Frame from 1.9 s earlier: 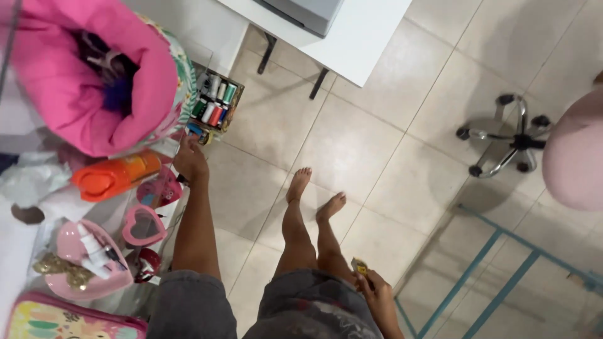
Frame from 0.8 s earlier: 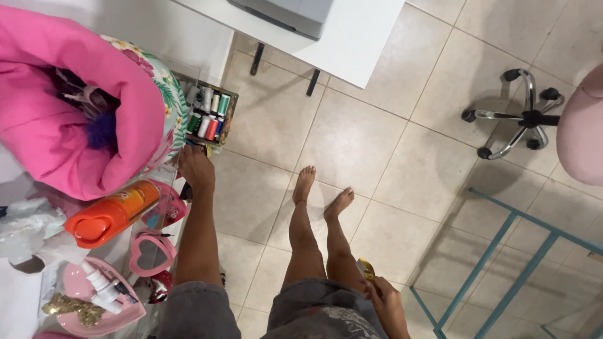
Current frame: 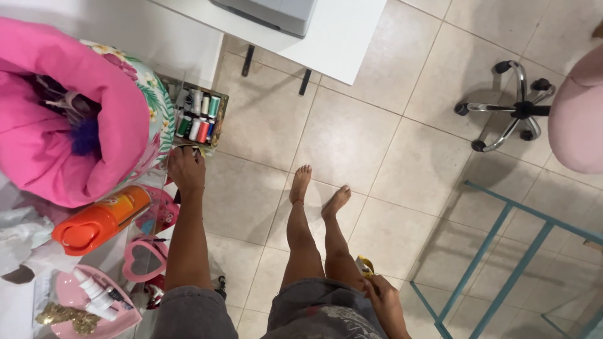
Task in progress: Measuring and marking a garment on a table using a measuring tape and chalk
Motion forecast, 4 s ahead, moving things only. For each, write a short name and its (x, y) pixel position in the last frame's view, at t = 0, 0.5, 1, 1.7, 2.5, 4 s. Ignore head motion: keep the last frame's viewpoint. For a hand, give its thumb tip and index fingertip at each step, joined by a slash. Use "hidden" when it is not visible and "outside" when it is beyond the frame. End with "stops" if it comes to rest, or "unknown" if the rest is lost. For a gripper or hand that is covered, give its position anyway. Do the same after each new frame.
yellow and white measuring tape: (365, 267) (364, 263) (397, 286) outside outside outside
white tailor's chalk: hidden hidden (285, 192) outside outside outside
left hand: (195, 152)/(191, 151) (194, 156)/(192, 151) (281, 189)/(284, 188) outside outside outside
right hand: (364, 281)/(359, 282) (362, 279)/(360, 283) (402, 298)/(391, 296) outside outside outside

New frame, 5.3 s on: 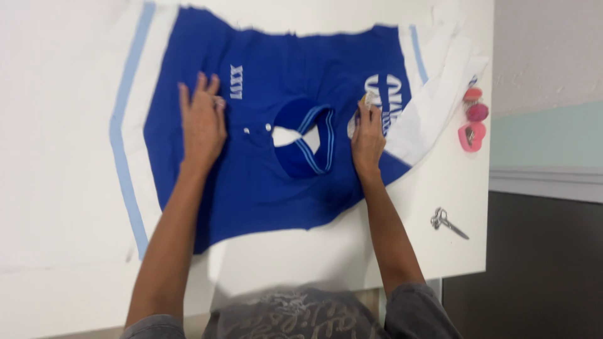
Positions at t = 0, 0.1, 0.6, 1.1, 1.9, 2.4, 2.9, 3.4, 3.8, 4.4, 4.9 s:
yellow and white measuring tape: (361, 113) (373, 114) (392, 142) (388, 157) (364, 159) (362, 175) (368, 200) (376, 193) (372, 191) stops
white tailor's chalk: (220, 102) (209, 106) (179, 120) (105, 160) (148, 193) stops
blue and white polo shirt: (254, 132) (255, 134) (254, 143) (251, 155) stops
left hand: (223, 99)/(221, 99) (213, 102)/(214, 102) (177, 116)/(172, 90) (108, 158)/(112, 159) (263, 224)/(269, 199) (280, 219)/(279, 215) (236, 230)/(244, 233) (309, 225)/(308, 211) (305, 214)/(297, 214) (300, 212)/(292, 215) (286, 212)/(280, 207)
right hand: (360, 118)/(362, 101) (374, 128)/(374, 112) (397, 151)/(401, 135) (388, 149)/(403, 150) (285, 208)/(291, 203) (293, 220)/(296, 227) (330, 214)/(328, 207) (326, 221)/(326, 212) (324, 214)/(319, 210) (326, 212)/(323, 209) (319, 211)/(318, 209)

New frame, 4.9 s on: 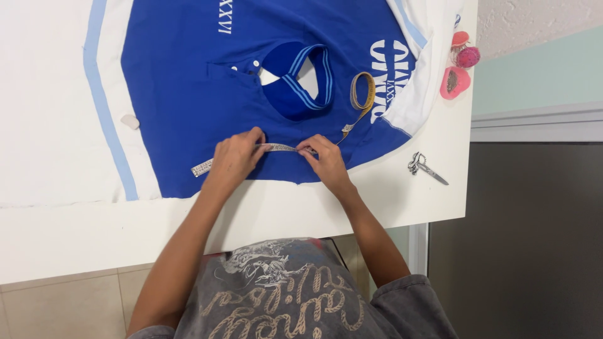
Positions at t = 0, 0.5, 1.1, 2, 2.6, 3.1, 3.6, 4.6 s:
yellow and white measuring tape: (347, 130) (343, 132) (339, 137) (339, 139) (337, 140) (341, 136) (344, 134) (303, 133)
left hand: (266, 148)/(260, 143) (204, 154)/(204, 145) (207, 174)/(199, 177) (189, 182)/(176, 185) (201, 179)/(193, 172) (237, 167)/(230, 163) (248, 157)/(244, 156) (162, 157)/(164, 149)
right hand: (299, 151)/(298, 148) (298, 151)/(298, 149) (298, 151)/(298, 150) (298, 152)/(298, 151) (298, 153)/(298, 151) (298, 152)/(298, 150) (298, 152)/(297, 149) (237, 123)/(232, 116)

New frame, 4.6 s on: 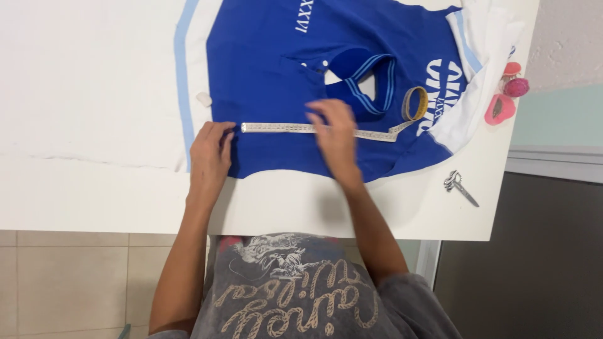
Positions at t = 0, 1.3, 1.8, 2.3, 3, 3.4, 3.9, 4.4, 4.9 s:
white tailor's chalk: (204, 99) (277, 161) (269, 165) (269, 164) (256, 173) (252, 177) (279, 164) (276, 158) (285, 156)
left hand: (231, 134)/(235, 127) (294, 157)/(313, 145) (297, 162)/(315, 146) (291, 162)/(312, 147) (294, 167)/(312, 146) (294, 168)/(313, 146) (250, 154)/(263, 143) (245, 176)/(262, 169) (245, 175)/(263, 169)
right hand: (307, 114)/(305, 107) (275, 164)/(281, 162) (267, 166)/(272, 166) (271, 163)/(275, 164) (255, 174)/(260, 173) (251, 181)/(256, 178) (275, 169)/(284, 163) (274, 162)/(281, 156) (280, 161)/(288, 157)

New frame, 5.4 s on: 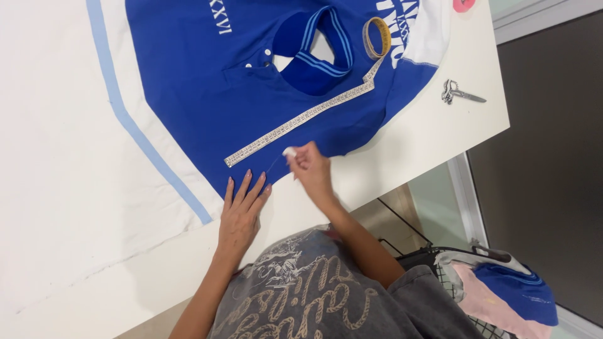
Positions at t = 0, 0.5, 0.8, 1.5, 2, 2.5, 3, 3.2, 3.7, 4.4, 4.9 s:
yellow and white measuring tape: (330, 104) (330, 104) (330, 104) (330, 104) (335, 104) (328, 108) (327, 124) (326, 121) (321, 125) (346, 110) (346, 106)
white tailor's chalk: (289, 152) (299, 143) (304, 140) (337, 130) (382, 116) stops
left hand: (258, 200)/(272, 187) (259, 200)/(273, 187) (259, 200)/(272, 187) (259, 201)/(273, 188) (244, 155)/(238, 141) (316, 123)/(311, 108) (317, 130)/(314, 129) (316, 128)/(314, 127) (307, 135)/(306, 134) (300, 141)/(297, 141) (288, 148)/(286, 151)
right hand: (288, 160)/(295, 153) (301, 148)/(308, 144) (306, 144)/(314, 141) (335, 133)/(341, 131) (380, 108)/(386, 105) (334, 114)/(330, 102) (343, 126)/(341, 123) (343, 123)/(340, 121) (341, 125)/(341, 124) (317, 135)/(316, 132) (312, 140)/(309, 133)

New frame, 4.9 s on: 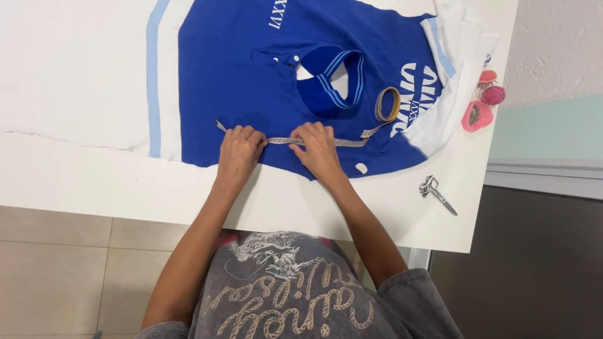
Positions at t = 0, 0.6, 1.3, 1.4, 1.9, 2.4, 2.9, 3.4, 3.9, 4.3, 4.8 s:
yellow and white measuring tape: (335, 142) (334, 141) (320, 142) (321, 141) (322, 140) (324, 140) (312, 144) stops
left hand: (265, 141)/(261, 141) (239, 146)/(235, 146) (210, 157)/(212, 152) (210, 158)/(211, 153) (213, 160)/(211, 155) (205, 164)/(202, 153) (199, 175)/(211, 166) (186, 171)/(197, 162) (194, 166)/(198, 164) (197, 165)/(199, 164) (201, 167)/(202, 166)
right hand: (290, 148)/(290, 139) (273, 145)/(273, 140) (247, 147)/(247, 142) (247, 146)/(247, 142) (247, 146)/(247, 142) (249, 140)/(248, 135) (229, 172)/(216, 165) (225, 181)/(226, 172) (244, 160)/(247, 162) (240, 161)/(236, 172) (220, 169)/(214, 162)

